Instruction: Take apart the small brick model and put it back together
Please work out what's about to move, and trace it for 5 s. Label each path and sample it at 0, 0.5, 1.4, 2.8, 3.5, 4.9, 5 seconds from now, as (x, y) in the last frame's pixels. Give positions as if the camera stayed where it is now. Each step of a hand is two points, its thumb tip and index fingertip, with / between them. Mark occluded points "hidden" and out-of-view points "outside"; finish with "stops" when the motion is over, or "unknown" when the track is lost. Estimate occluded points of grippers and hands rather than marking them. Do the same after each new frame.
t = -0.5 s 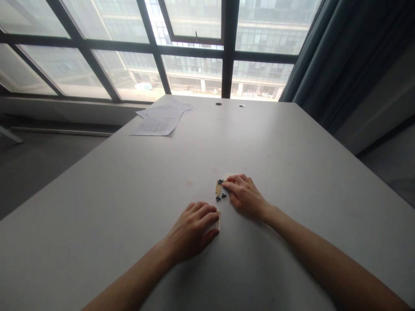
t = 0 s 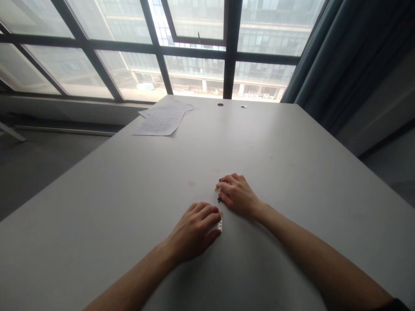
narrow tan brick strip: hidden hidden (201, 187) (232, 207) (231, 212) (229, 220) (227, 220)
left hand: (218, 229)/(223, 220) (218, 229)/(222, 222) (218, 228)/(223, 221) (228, 206)/(226, 206) (229, 205)/(230, 201) (220, 234)/(220, 214) (220, 231)/(221, 215)
right hand: (220, 193)/(217, 189) (214, 189)/(214, 188) (209, 186)/(204, 187) (239, 212)/(237, 213) (231, 224)/(237, 213) (228, 230)/(229, 212) (226, 232)/(227, 214)

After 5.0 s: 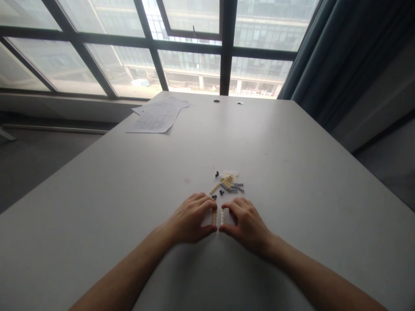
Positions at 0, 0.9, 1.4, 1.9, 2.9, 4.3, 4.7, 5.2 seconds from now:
narrow tan brick strip: (215, 188) (215, 188) (215, 188) (217, 186) (212, 182) (231, 201) (234, 202) (230, 204)
left hand: (215, 227)/(216, 212) (220, 228)/(219, 210) (219, 225)/(219, 206) (214, 188)/(211, 191) (208, 182)/(208, 186) (228, 203)/(226, 203) (231, 208)/(227, 210) (238, 226)/(226, 215)
right hand: (221, 228)/(222, 211) (218, 228)/(220, 209) (219, 227)/(220, 206) (225, 214)/(222, 205) (226, 213)/(223, 206) (238, 202)/(238, 198) (237, 202)/(240, 196) (232, 210)/(229, 198)

